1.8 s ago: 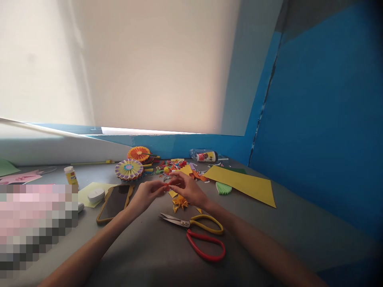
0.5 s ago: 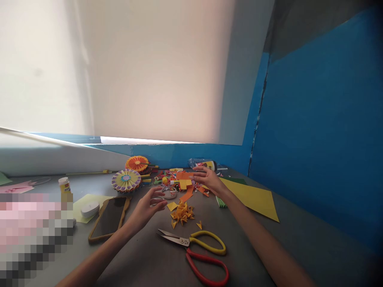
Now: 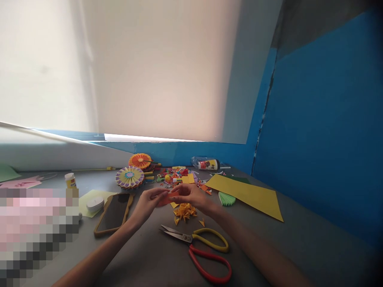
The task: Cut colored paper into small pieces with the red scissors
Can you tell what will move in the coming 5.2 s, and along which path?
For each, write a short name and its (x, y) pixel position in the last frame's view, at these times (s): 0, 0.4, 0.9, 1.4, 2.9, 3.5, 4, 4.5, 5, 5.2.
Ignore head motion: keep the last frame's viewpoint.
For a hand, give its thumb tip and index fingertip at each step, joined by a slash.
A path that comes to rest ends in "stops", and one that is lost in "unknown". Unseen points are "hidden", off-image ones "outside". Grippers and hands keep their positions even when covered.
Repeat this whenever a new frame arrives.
orange paper piece: (166, 199) (190, 169) (186, 177) (178, 190) (172, 199) (174, 196) (173, 194) (174, 193) stops
narrow orange paper strip: hidden hidden hidden hidden (187, 182) (180, 183) (197, 191) (192, 191) stops
left hand: (168, 191)/(171, 190) (173, 179)/(171, 180) (187, 181)/(187, 171) (176, 189)/(174, 192) (170, 190)/(168, 194) (169, 192)/(169, 188) (168, 190)/(167, 184) (169, 190)/(167, 184) (173, 190)/(170, 184) (172, 189)/(169, 183)
right hand: (175, 199)/(172, 194) (195, 172)/(196, 169) (191, 176)/(192, 175) (183, 183)/(184, 189) (184, 184)/(186, 180) (184, 189)/(183, 186) (196, 174)/(195, 180) (194, 186)/(193, 184) (205, 178)/(200, 166) (203, 181)/(198, 181)

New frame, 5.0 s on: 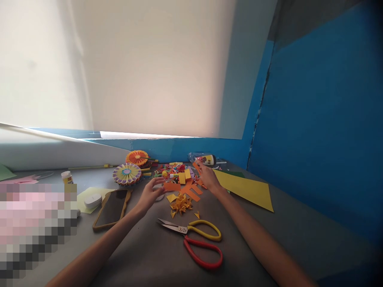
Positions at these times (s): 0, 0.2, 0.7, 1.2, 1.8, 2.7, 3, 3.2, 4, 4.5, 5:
left hand: (169, 185)/(166, 179) (168, 184)/(165, 179) (164, 181)/(163, 176) (170, 184)/(177, 183) (171, 188)/(175, 188) (171, 186)/(174, 186) (171, 189)/(172, 188) (172, 190)/(173, 188) (172, 188)/(175, 189) (168, 188)/(170, 189) (166, 188)/(167, 192)
right hand: (201, 173)/(196, 162) (199, 176)/(194, 176) (174, 181)/(173, 175) (171, 186)/(171, 178) (174, 180)/(171, 182) (176, 179)/(176, 185) (174, 184)/(171, 184) (174, 184)/(171, 185) (180, 184)/(171, 182) (173, 190)/(165, 177) (172, 188)/(162, 184)

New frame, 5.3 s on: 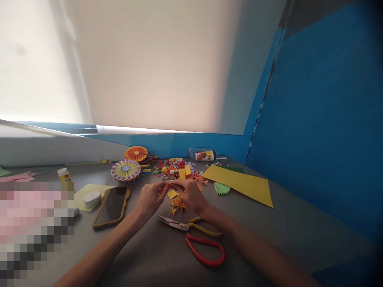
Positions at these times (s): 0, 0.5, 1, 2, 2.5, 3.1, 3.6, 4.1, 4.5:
left hand: (168, 186)/(169, 191) (169, 185)/(170, 190) (169, 188)/(170, 187) (166, 180)/(171, 178) (162, 176)/(171, 178) (171, 186)/(169, 186) (174, 194)/(167, 183) (171, 188)/(175, 189) (172, 189)/(175, 190)
right hand: (174, 185)/(165, 183) (178, 180)/(173, 180) (182, 177)/(176, 174) (174, 188)/(168, 185) (174, 183)/(169, 181) (174, 180)/(170, 183) (171, 186)/(169, 187) (173, 184)/(171, 186) (173, 184)/(171, 186)

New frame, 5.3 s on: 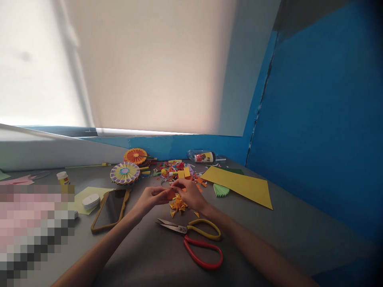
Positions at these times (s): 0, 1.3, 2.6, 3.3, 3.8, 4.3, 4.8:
orange paper piece: (171, 193) (167, 186) (174, 189) (169, 190) (169, 186) (171, 185) (176, 187)
left hand: (171, 191)/(174, 193) (168, 187)/(171, 185) (172, 192)/(175, 194) (169, 189)/(171, 193) (165, 186)/(167, 187) (166, 183)/(171, 185) (171, 185)/(175, 189)
right hand: (173, 186)/(170, 188) (174, 190)/(165, 185) (174, 185)/(173, 190) (179, 188)/(168, 191) (176, 188)/(167, 186) (181, 179)/(171, 173) (174, 182)/(174, 186)

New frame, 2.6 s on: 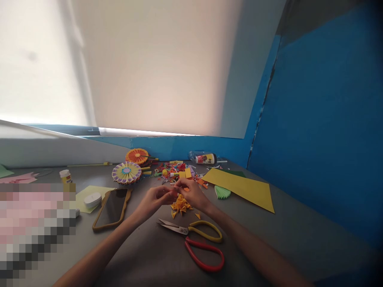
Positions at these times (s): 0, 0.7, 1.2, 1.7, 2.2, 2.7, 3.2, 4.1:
left hand: (174, 193)/(176, 195) (171, 190)/(172, 194) (167, 186)/(169, 187) (168, 184)/(173, 186) (173, 186)/(177, 190) (173, 188)/(174, 193) (176, 193)/(176, 199) (176, 194)/(180, 192)
right hand: (175, 186)/(175, 190) (181, 189)/(170, 191) (177, 189)/(169, 187) (183, 180)/(173, 173) (176, 183)/(176, 187) (180, 177)/(177, 187) (174, 186)/(179, 197) unknown

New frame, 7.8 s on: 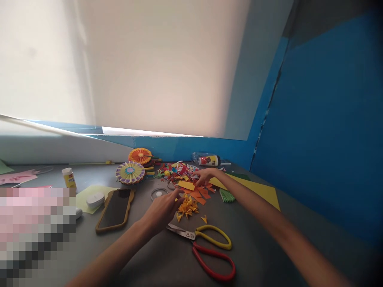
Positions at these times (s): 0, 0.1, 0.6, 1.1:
large yellow paper sheet: (256, 191) (256, 191) (245, 178) (247, 185)
left hand: (183, 201)/(185, 195) (183, 201)/(185, 196) (185, 202)/(186, 197) (172, 204)/(180, 207)
right hand: (196, 185)/(190, 175) (193, 179)/(189, 167) (227, 159)/(230, 153) (219, 185)/(215, 182)

